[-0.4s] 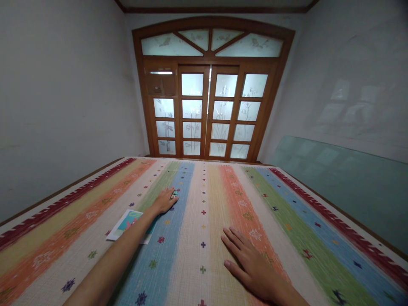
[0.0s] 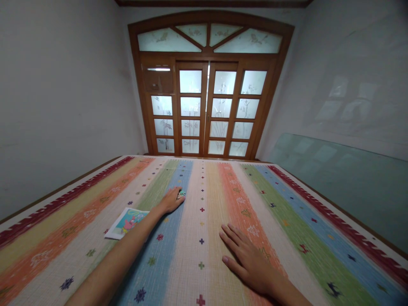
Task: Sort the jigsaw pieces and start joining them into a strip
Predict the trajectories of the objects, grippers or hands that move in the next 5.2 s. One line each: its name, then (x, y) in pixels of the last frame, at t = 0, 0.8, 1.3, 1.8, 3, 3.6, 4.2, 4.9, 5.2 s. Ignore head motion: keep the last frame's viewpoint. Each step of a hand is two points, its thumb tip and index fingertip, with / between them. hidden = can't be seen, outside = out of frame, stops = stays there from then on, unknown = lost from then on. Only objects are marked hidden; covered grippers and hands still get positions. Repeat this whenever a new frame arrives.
pile of jigsaw pieces: (180, 196) (189, 208) (198, 229) (214, 257) (207, 260) stops
left hand: (183, 197)/(183, 190) (192, 210)/(194, 203) (201, 236)/(205, 224) (217, 275)/(226, 254) (207, 264)/(210, 238) (199, 237)/(205, 232) (194, 269)/(201, 255) (197, 282)/(196, 281) (197, 249)/(194, 252)
right hand: (223, 259)/(219, 234) (223, 259)/(218, 235) (224, 259)/(218, 235) (224, 256)/(220, 235) (239, 241)/(242, 256) (238, 242)/(241, 256) (230, 248)/(224, 245) (227, 254)/(222, 259) (227, 258)/(221, 261)

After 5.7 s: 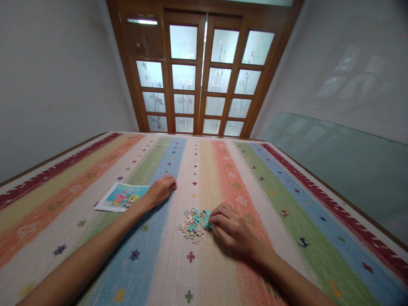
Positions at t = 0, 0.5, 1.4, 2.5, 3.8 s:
left hand: (175, 187)/(174, 190) (170, 186)/(174, 182) (172, 183)/(173, 185) (167, 186)/(172, 178) (177, 224)/(182, 223)
right hand: (216, 224)/(210, 228) (216, 225)/(208, 230) (215, 225)/(208, 230) (212, 223)/(204, 225) (204, 233)/(195, 226)

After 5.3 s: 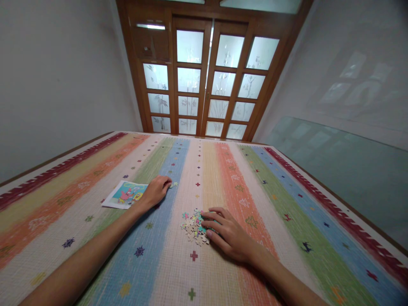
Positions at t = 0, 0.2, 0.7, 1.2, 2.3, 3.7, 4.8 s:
yellowish jigsaw piece: hidden hidden hidden hidden (183, 224) (182, 185) (181, 184)
left hand: (170, 184)/(171, 187) (168, 182)/(169, 185) (181, 219)/(184, 220) (189, 236)/(193, 235) (179, 229)/(179, 226) (174, 188)/(183, 188) (185, 223)/(194, 221)
right hand: (208, 233)/(199, 228) (208, 233)/(199, 230) (208, 232)/(199, 225) (205, 240)/(196, 228) (197, 252)/(189, 235) (204, 244)/(197, 236) (200, 251)/(190, 244)

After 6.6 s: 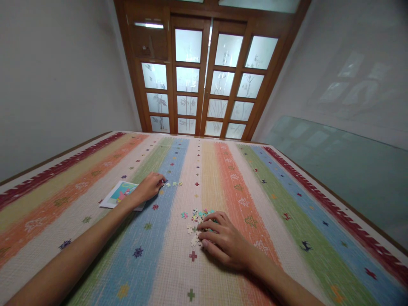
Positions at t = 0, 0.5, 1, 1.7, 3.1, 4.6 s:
turquoise jigsaw piece: hidden hidden (194, 237) (161, 190) stops
cream jigsaw piece: hidden hidden hidden hidden (193, 214) (169, 191)
left hand: (163, 184)/(165, 185) (183, 219)/(187, 217) (193, 244)/(195, 245) (161, 189)/(160, 193) (192, 213)/(191, 221) (189, 205)/(190, 207)
right hand: (204, 242)/(198, 242) (207, 234)/(202, 237) (209, 232)/(202, 232) (210, 230)/(204, 232) (211, 227)/(206, 228) (207, 229)/(201, 222)

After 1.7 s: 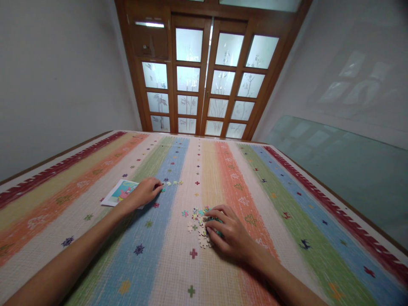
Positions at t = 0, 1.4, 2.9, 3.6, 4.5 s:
cream jigsaw piece: hidden (193, 212) (169, 189) stops
green and cream jigsaw piece: hidden hidden hidden (195, 208) (174, 187)
left hand: (162, 187)/(160, 191) (193, 211)/(192, 219) (189, 203)/(190, 205) (193, 213)/(197, 210) (174, 188)/(170, 189)
right hand: (210, 227)/(204, 230) (211, 225)/(206, 226) (207, 227)/(201, 220) (207, 228)/(201, 223) (208, 225)/(204, 222)

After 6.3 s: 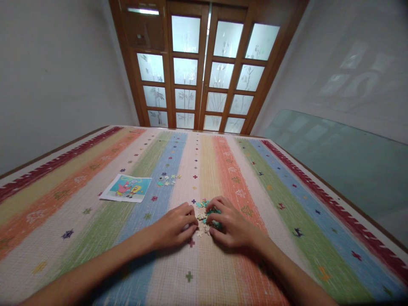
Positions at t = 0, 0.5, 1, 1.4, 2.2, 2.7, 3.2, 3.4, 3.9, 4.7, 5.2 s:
pale green jigsaw piece: hidden hidden hidden (203, 225) (183, 184) (178, 183) stops
left hand: (196, 228)/(196, 233) (195, 229)/(198, 227) (200, 229)/(195, 239) (203, 230)/(206, 228) (183, 183)/(182, 188) (178, 180)/(178, 182) (178, 182)/(177, 184) (181, 183)/(182, 185) (200, 209)/(205, 205) (196, 207)/(200, 205) (195, 206)/(196, 206)
right hand: (212, 229)/(208, 229) (215, 227)/(207, 229) (213, 225)/(211, 229) (227, 226)/(220, 233) (226, 214)/(216, 215) (228, 210)/(217, 207) (225, 211)/(212, 206) (219, 211)/(206, 206) (214, 213)/(209, 214) (222, 206)/(218, 209) (222, 206)/(216, 209)

